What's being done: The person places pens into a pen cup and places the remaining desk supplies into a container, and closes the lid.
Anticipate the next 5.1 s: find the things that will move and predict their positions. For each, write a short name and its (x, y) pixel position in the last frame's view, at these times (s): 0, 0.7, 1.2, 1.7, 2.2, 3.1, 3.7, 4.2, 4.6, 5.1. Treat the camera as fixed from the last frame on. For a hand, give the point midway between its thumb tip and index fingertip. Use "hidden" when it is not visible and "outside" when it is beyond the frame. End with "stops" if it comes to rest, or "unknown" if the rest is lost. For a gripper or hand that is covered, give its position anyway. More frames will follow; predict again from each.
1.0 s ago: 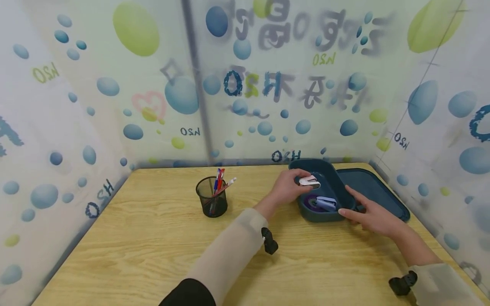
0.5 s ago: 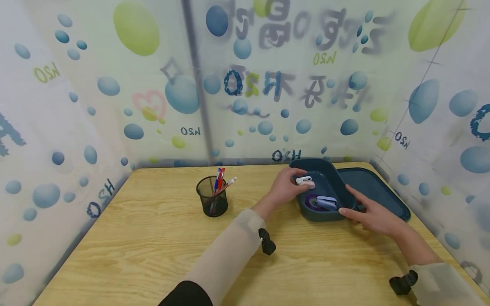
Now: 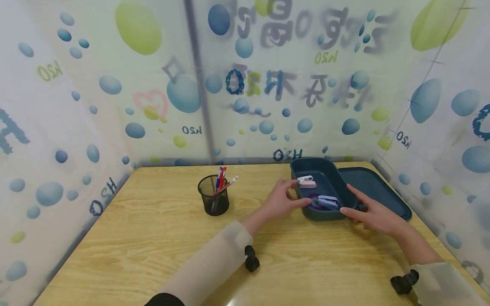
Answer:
right hand: (341, 198) (342, 197) (341, 198) (353, 192) (395, 211) (399, 222) (399, 212) (402, 206) (406, 201) (418, 198)

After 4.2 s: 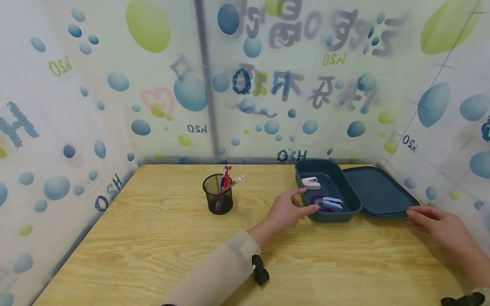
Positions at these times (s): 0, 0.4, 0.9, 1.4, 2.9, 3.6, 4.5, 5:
dark teal container lid: (380, 191) (383, 190) (384, 190) (385, 188) (358, 167) (332, 171) (328, 180) (326, 183)
left hand: (308, 198) (308, 198) (308, 198) (308, 198) (308, 198) (308, 197) (303, 181) (305, 185)
right hand: (407, 210) (411, 205) (424, 202) (420, 195) (374, 174) (334, 192) (319, 207) (322, 207)

